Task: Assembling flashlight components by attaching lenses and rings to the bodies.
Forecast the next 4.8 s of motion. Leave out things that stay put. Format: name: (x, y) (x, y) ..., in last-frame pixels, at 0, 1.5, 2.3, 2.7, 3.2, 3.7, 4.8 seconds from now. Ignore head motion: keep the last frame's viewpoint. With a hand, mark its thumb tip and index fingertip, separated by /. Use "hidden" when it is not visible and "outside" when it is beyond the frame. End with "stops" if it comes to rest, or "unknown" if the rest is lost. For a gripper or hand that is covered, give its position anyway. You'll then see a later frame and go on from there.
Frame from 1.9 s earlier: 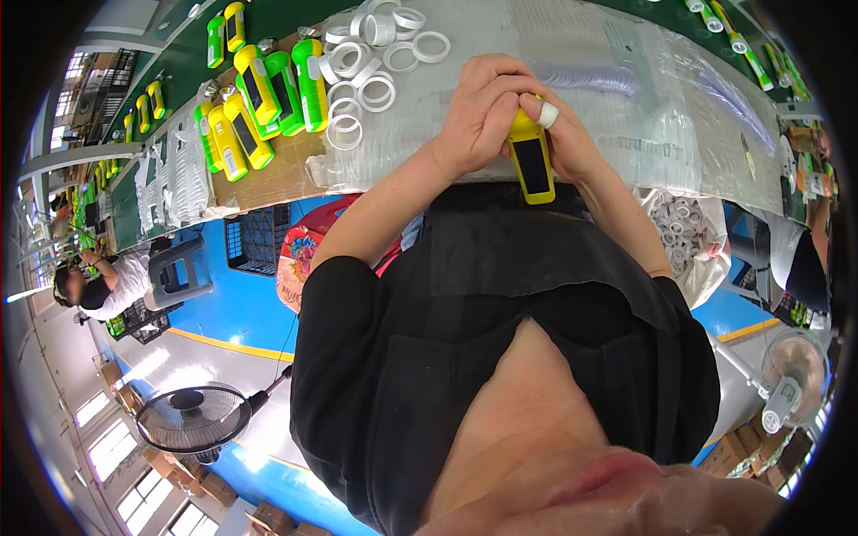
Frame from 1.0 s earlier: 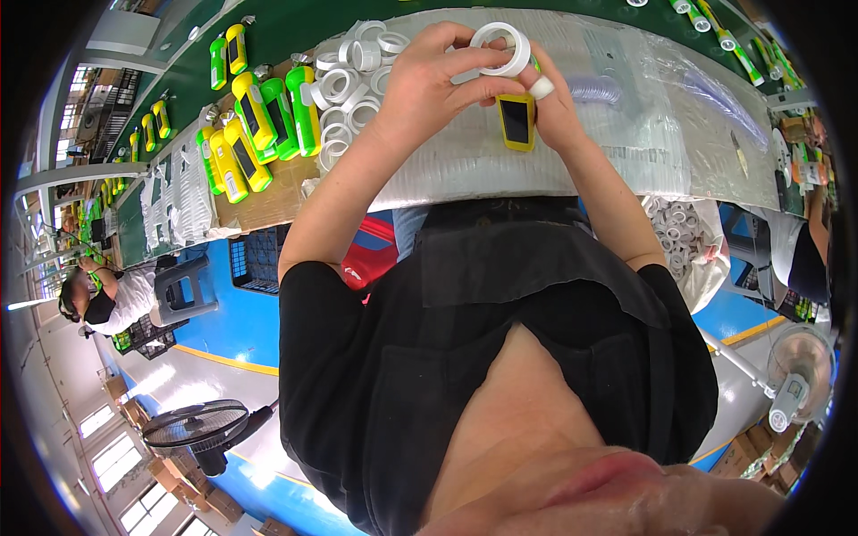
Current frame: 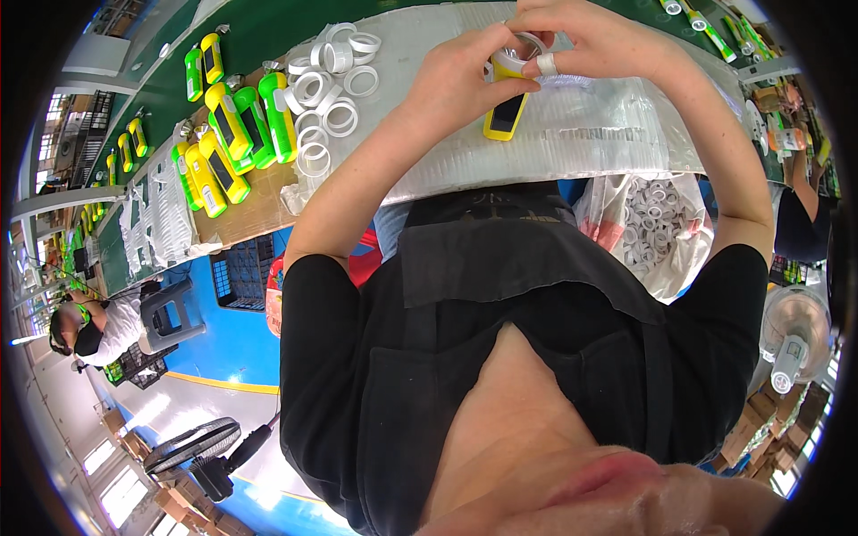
yellow and green flashlight: (507, 102) (513, 108) (483, 114) outside outside stops
yellow and green flashlight: hidden hidden outside outside outside (495, 161) (520, 150)
white plastic ring: (519, 54) (532, 47) (481, 114) (407, 25) outside stops
left hand: (534, 88)/(518, 50) (548, 86)/(528, 51) (530, 125)/(550, 59) outside outside (467, 87)/(494, 84) (498, 110)/(513, 84)
right hand: (535, 70)/(528, 40) (535, 72)/(550, 36) (505, 184)/(456, 144) outside (464, 5)/outside (476, 104)/(458, 99) (502, 106)/(483, 91)

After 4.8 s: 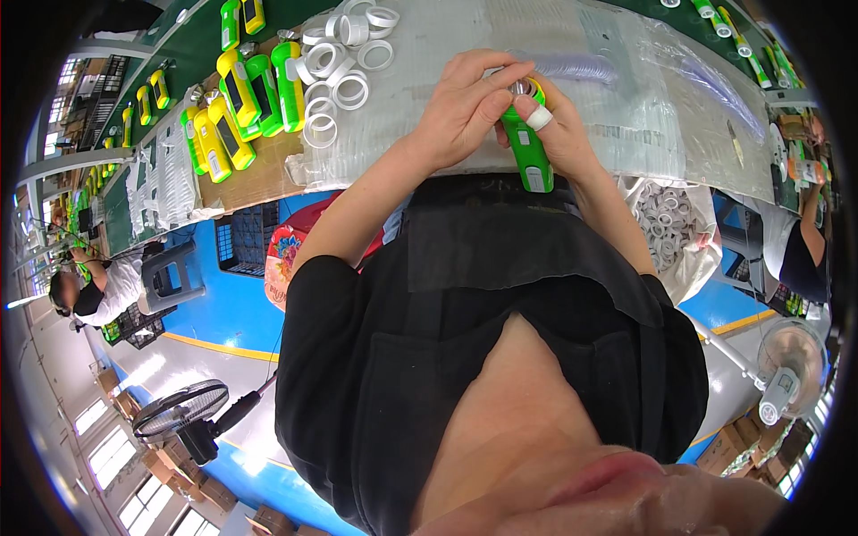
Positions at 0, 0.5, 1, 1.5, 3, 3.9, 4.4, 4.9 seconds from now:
yellow and green flashlight: (528, 139) (496, 120) (521, 75) (529, 69) (527, 84) (551, 86) (547, 86) (543, 87)
white plastic ring: (375, 55) (375, 55) hidden hidden (543, 41) (554, 37) stops
left hand: (511, 96)/(531, 71) (470, 73)/(482, 39) (404, 62)/(409, 45) (419, 56)/(427, 42) (548, 75)/(540, 31) (560, 77)/(544, 38) stops
right hand: (516, 92)/(499, 75) (492, 70)/(472, 55) (516, 37)/(499, 19) (522, 36)/(508, 16) (579, 75)/(583, 29) (555, 65)/(572, 38) (554, 58)/(546, 4) (559, 51)/(588, 29)

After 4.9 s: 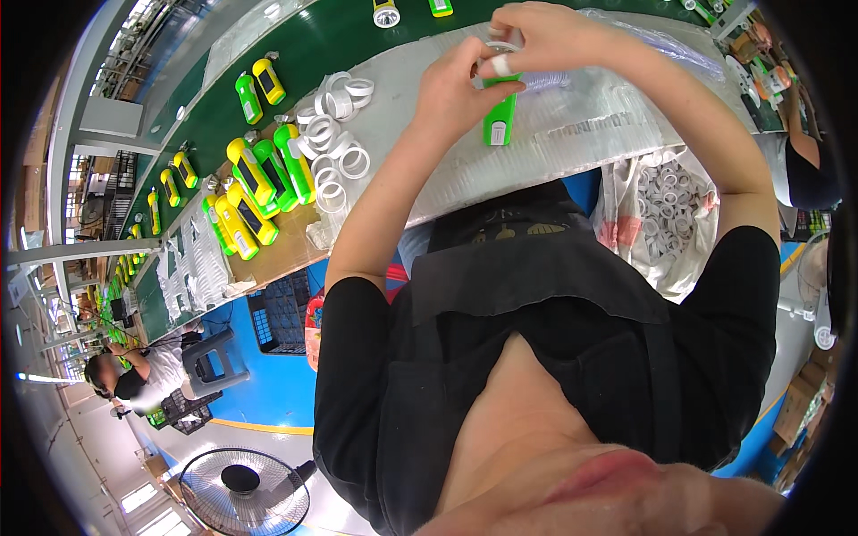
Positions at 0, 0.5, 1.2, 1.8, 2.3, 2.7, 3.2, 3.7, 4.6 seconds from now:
yellow and green flashlight: (500, 105) (495, 105) (472, 115) (360, 12) outside stops
yellow and green flashlight: (440, 7) (440, 7) (440, 7) outside (469, 39) (487, 173) (529, 155) (515, 151) (463, 98)
white plastic ring: (500, 56) (494, 55) (443, 89) (410, 33) (396, 12) stops
left hand: (518, 87)/(491, 59) (510, 85)/(486, 59) (465, 85)/(461, 39) (377, 23)/(361, 15) (420, 16)/(446, 30) (473, 128)/(491, 117) (492, 101)/(473, 73) (486, 108)/(489, 79) (389, 71)/(370, 53)
right hand: (508, 71)/(526, 42) (485, 66)/(484, 23) (490, 161)/(467, 152) outside (449, 54)/(464, 13) (458, 136)/(446, 135) (522, 107)/(501, 102) (500, 107)/(481, 100) (448, 70)/(433, 56)

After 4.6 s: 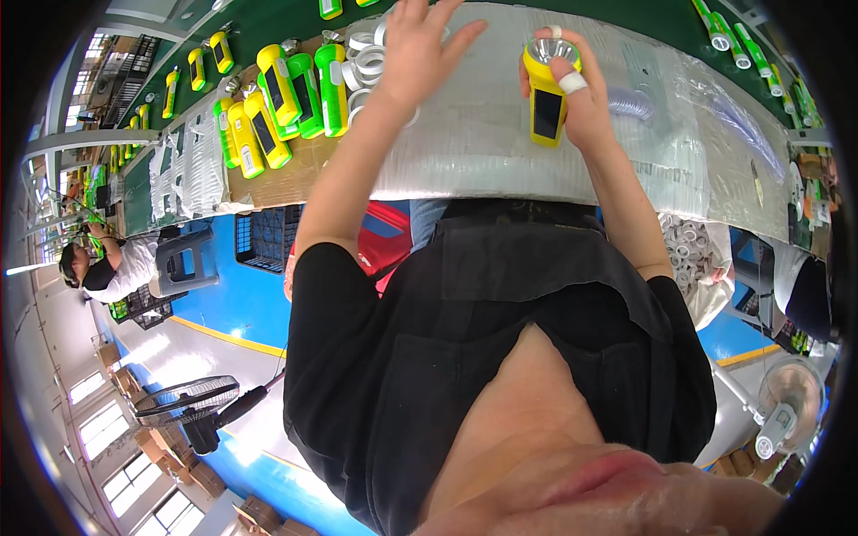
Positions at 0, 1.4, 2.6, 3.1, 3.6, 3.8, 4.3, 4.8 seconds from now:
yellow and green flashlight: (548, 94) (580, 126) (578, 130) (613, 136) outside outside hidden hidden
yellow and green flashlight: outside outside outside outside outside outside (583, 80) (565, 181)
white plastic ring: hidden (588, 68) (594, 65) (639, 121) outside hidden hidden hidden
left hand: (474, 29)/(459, 1) (589, 108)/(579, 65) (591, 98)/(573, 59) (576, 179)/(595, 130) outside outside (548, 100)/(551, 67) (538, 72)/(562, 85)
right hand: (545, 59)/(532, 36) (609, 91)/(592, 47) (579, 88)/(590, 47) (614, 109)/(603, 45) outside outside (578, 46)/(558, 45) (553, 132)/(526, 124)

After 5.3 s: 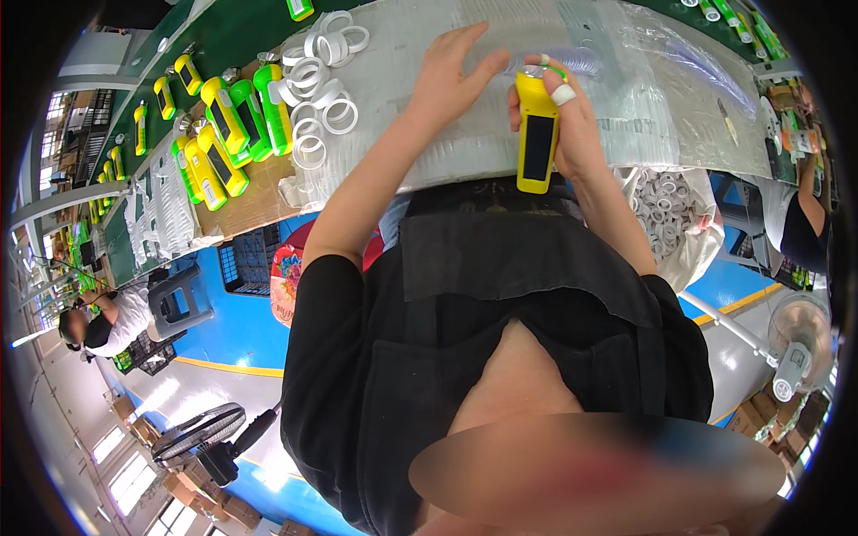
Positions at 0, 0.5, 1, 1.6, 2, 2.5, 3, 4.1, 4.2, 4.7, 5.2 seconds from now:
yellow and green flashlight: (538, 130) (538, 132) (495, 135) (478, 112) (472, 116) (468, 98) (459, 103) (471, 95) (470, 94) (468, 97) (464, 76)
left hand: (496, 60)/(495, 31) (505, 73)/(507, 41) (466, 87)/(494, 61) (430, 75)/(471, 49) (450, 81)/(475, 52) (442, 62)/(459, 29) (468, 68)/(481, 28) (468, 39)/(484, 24) (469, 37)/(483, 17) (485, 64)/(488, 25) (418, 2)/outside
right hand: (547, 69)/(520, 59) (539, 73)/(510, 65) (477, 85)/(459, 80) (471, 78)/(452, 72) (461, 80)/(443, 73) (456, 76)/(437, 52) (445, 104)/(433, 63) (467, 95)/(448, 52) (467, 90)/(447, 50) (462, 92)/(448, 51) (450, 69)/(443, 39)

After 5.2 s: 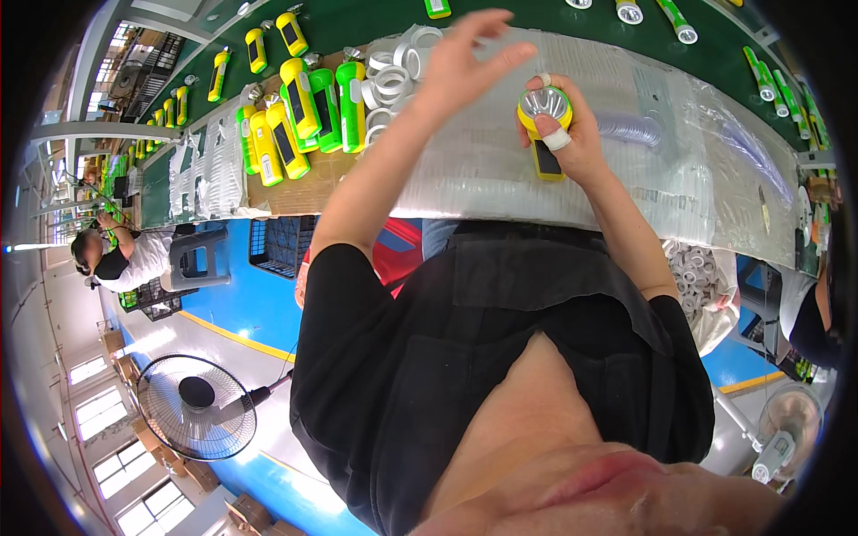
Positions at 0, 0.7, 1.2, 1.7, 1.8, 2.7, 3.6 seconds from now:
yellow and green flashlight: (546, 131) (544, 125) (551, 132) (562, 135) (563, 139) (561, 135) (526, 128)
white plastic ring: hidden (528, 65) (549, 85) (579, 99) (580, 96) (576, 83) (522, 124)
left hand: (512, 44)/(504, 15) (521, 95)/(521, 68) (547, 122)/(551, 90) (587, 134)/(574, 92) (588, 130)/(580, 90) (587, 118)/(569, 86) (568, 145)/(549, 66)
right hand: (529, 118)/(528, 86) (532, 90)/(528, 66) (562, 95)/(559, 51) (596, 120)/(598, 89) (582, 117)/(598, 84) (567, 92)/(601, 75) (509, 169)/(507, 137)

